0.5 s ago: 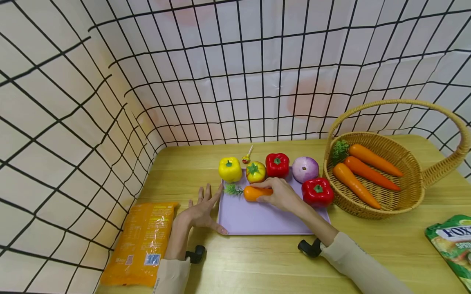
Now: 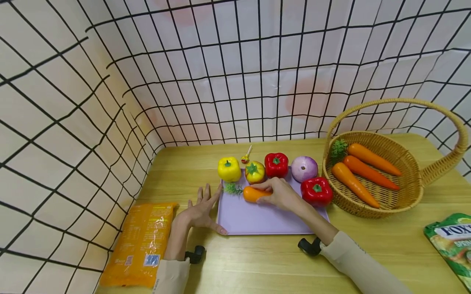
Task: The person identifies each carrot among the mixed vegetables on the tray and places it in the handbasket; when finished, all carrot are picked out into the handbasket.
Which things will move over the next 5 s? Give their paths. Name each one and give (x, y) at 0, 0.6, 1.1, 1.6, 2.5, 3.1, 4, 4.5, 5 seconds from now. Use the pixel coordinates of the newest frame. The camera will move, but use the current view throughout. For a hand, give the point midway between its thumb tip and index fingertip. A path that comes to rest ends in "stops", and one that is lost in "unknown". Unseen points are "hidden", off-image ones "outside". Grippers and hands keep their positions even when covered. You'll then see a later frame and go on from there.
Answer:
orange carrot with green leafy top: (258, 195) (260, 200) (262, 196) (289, 177) (374, 160) (382, 142) (363, 160) (360, 165) (359, 165)
right hand: (257, 193) (258, 197) (261, 195) (290, 177) (370, 157) (376, 135) (357, 154) (355, 160) (356, 160)

